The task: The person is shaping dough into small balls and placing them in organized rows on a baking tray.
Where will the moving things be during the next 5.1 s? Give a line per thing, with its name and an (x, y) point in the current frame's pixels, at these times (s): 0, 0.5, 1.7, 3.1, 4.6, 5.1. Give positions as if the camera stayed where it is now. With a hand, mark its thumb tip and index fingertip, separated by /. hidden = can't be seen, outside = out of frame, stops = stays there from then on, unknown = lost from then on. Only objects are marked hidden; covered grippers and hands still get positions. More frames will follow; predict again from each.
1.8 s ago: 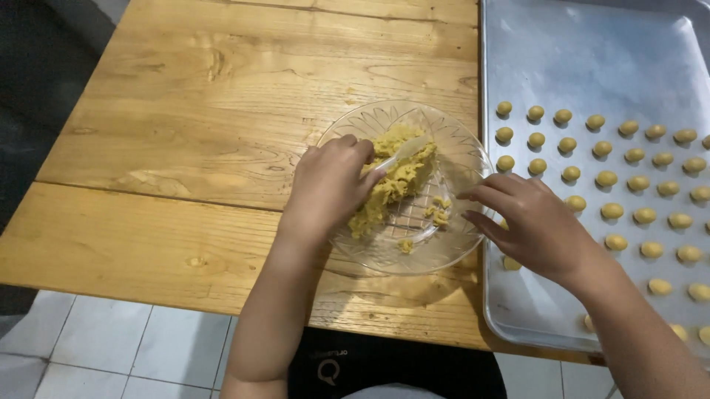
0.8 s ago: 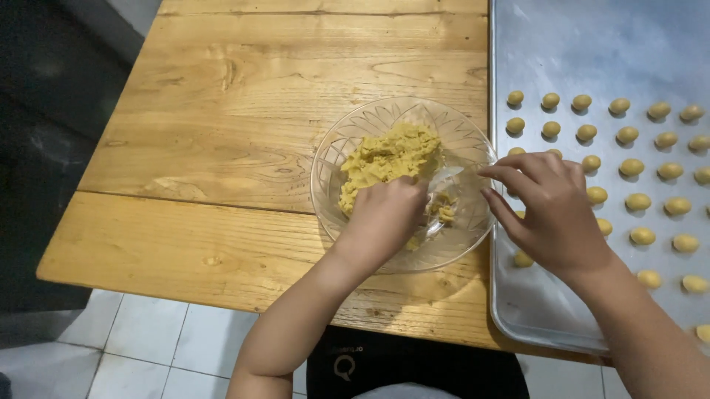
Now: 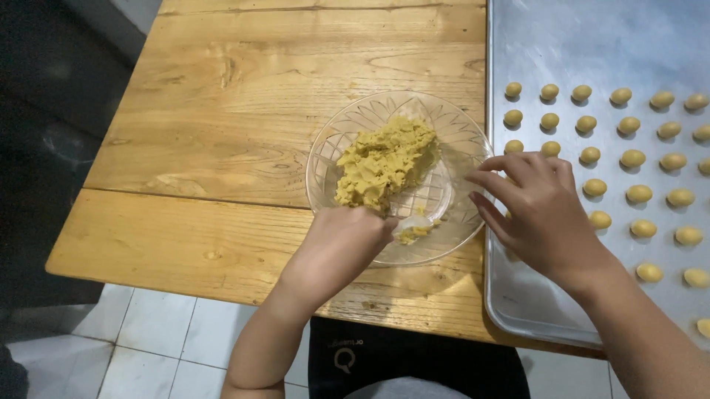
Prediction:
small translucent plastic spoon: (406, 225) (412, 194) (399, 229) (390, 232) (433, 195) (438, 195)
small piece of yellow dough: (414, 233) (415, 231) (409, 235) (415, 230) (466, 180) (470, 179)
left hand: (373, 224)/(369, 245) (377, 216)/(394, 188) (347, 233)/(370, 238) (368, 227)/(384, 239) (417, 204)/(442, 192) (425, 207)/(444, 190)
right hand: (475, 199)/(470, 178) (468, 206)/(460, 188) (467, 212)/(452, 199) (422, 210)/(406, 206) (465, 178)/(446, 176) (493, 149)/(447, 175)

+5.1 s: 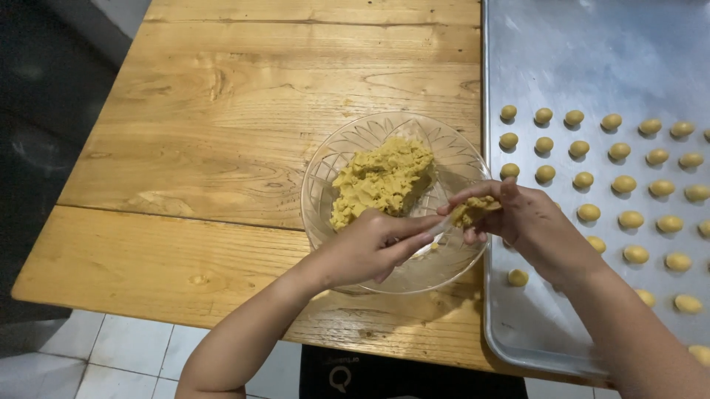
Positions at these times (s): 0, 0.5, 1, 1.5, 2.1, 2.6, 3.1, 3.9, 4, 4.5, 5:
small translucent plastic spoon: (443, 225) (443, 229) (441, 224) (447, 226) (447, 224) (446, 228) (432, 204) (439, 214) stops
small piece of yellow dough: (475, 208) (468, 216) (464, 209) (470, 210) (478, 204) (481, 206) (456, 184) (468, 195) stops
left hand: (429, 238)/(448, 219) (434, 238)/(452, 223) (427, 234)/(448, 217) (432, 238)/(455, 218) (430, 238)/(455, 218) (430, 240)/(457, 223) (412, 221)/(434, 204) (427, 227)/(447, 212) (427, 230)/(447, 214) (435, 235)/(449, 215) (429, 233)/(450, 211)
right hand: (499, 180)/(450, 203) (465, 210)/(449, 204) (446, 230)/(453, 181) (459, 221)/(451, 195) (463, 219)/(458, 180) (460, 219)/(457, 181) (539, 156)/(478, 155) (495, 183)/(474, 172) (491, 190)/(471, 174) (502, 190)/(463, 184) (465, 212)/(471, 162)

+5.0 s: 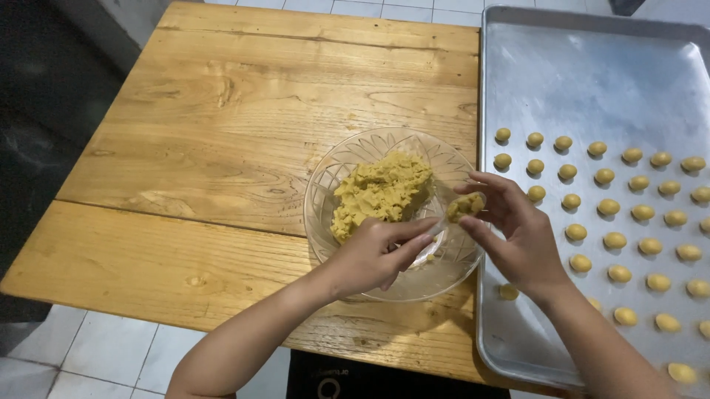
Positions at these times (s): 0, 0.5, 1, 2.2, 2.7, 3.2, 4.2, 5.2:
small translucent plastic spoon: (440, 225) (441, 229) (430, 211) (430, 204) (429, 225) hidden hidden hidden
small piece of yellow dough: (466, 206) (467, 209) (500, 191) (458, 220) (460, 214) (425, 188) (407, 191) (411, 201)
left hand: (425, 240)/(446, 221) (432, 248)/(446, 227) (415, 238)/(423, 220) (404, 233)/(414, 216) (412, 255)/(414, 239) (430, 129)/(472, 114) (404, 139)/(424, 115) (388, 143)/(452, 138)
right hand: (460, 223)/(467, 176) (453, 219)/(465, 190) (483, 203)/(491, 171) (461, 226)/(448, 210) (466, 225)/(458, 197) (424, 196)/(426, 176) (448, 246)/(509, 139) (399, 278)/(434, 197)

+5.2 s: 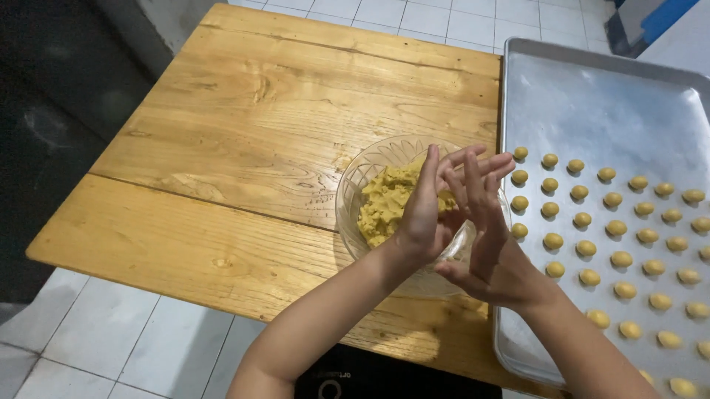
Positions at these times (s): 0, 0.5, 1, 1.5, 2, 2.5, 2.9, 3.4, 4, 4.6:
left hand: (432, 145)/(488, 147) (436, 146)/(495, 143) (435, 148)/(491, 140) (435, 149)/(490, 143) (428, 148)/(480, 139) (440, 151)/(487, 142) (445, 153)/(488, 144) (444, 154)/(489, 145) (444, 154)/(497, 153) (439, 173)/(481, 148)
right hand: (438, 267)/(489, 188) (434, 256)/(487, 206) (456, 257)/(513, 195) (439, 258)/(483, 210) (480, 254)/(506, 158) (438, 248)/(452, 175) (436, 255)/(448, 176) (439, 250)/(448, 175) (520, 230)/(528, 138) (383, 220)/(390, 136)

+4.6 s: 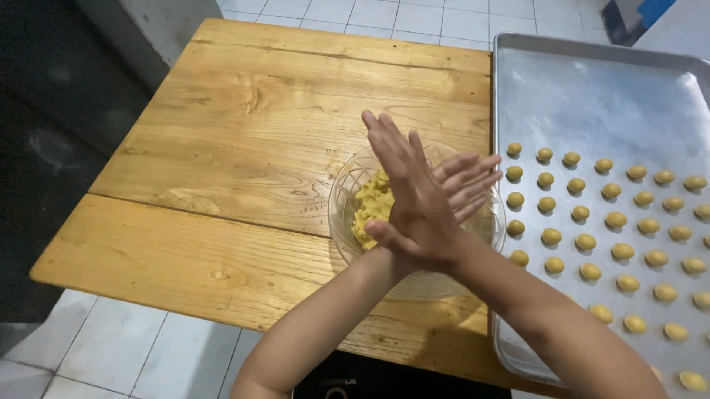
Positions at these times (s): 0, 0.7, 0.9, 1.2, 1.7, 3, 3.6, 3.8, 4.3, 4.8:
left hand: (424, 174)/(467, 147) (408, 159)/(447, 131) (443, 183)/(490, 172) (430, 169)/(478, 155) (422, 165)/(466, 145) (461, 172)/(548, 139) (433, 189)/(475, 159) (414, 165)/(456, 134) (450, 185)/(495, 155) (421, 167)/(472, 147)
right hand: (366, 225)/(369, 141) (382, 219)/(366, 143) (361, 259)/(338, 180) (379, 238)/(358, 167) (386, 230)/(365, 155) (377, 254)/(356, 182) (362, 269)/(332, 202) (377, 236)/(352, 171) (385, 230)/(363, 162) (381, 240)/(359, 170)

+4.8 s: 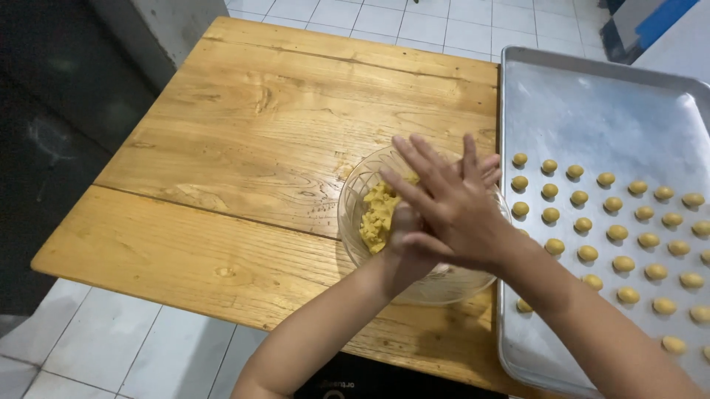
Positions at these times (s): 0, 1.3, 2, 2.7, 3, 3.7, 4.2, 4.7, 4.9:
small piece of yellow dough: hidden (438, 224) (484, 227) (497, 231) (497, 232) (494, 235) stops
left hand: (438, 172)/(487, 155) (442, 176)/(470, 169) (478, 203)/(499, 189) (507, 228)/(522, 203) (502, 228)/(514, 200) (498, 228)/(510, 198) (494, 224)/(509, 197) (489, 233)/(508, 211) (493, 239)/(507, 209)
right hand: (396, 243)/(376, 173) (427, 208)/(433, 151) (475, 239)/(486, 212) (482, 237)/(512, 213) (482, 233)/(510, 208) (484, 238)/(513, 221) (484, 239)/(516, 231) (484, 237)/(526, 237) (482, 237)/(519, 237)

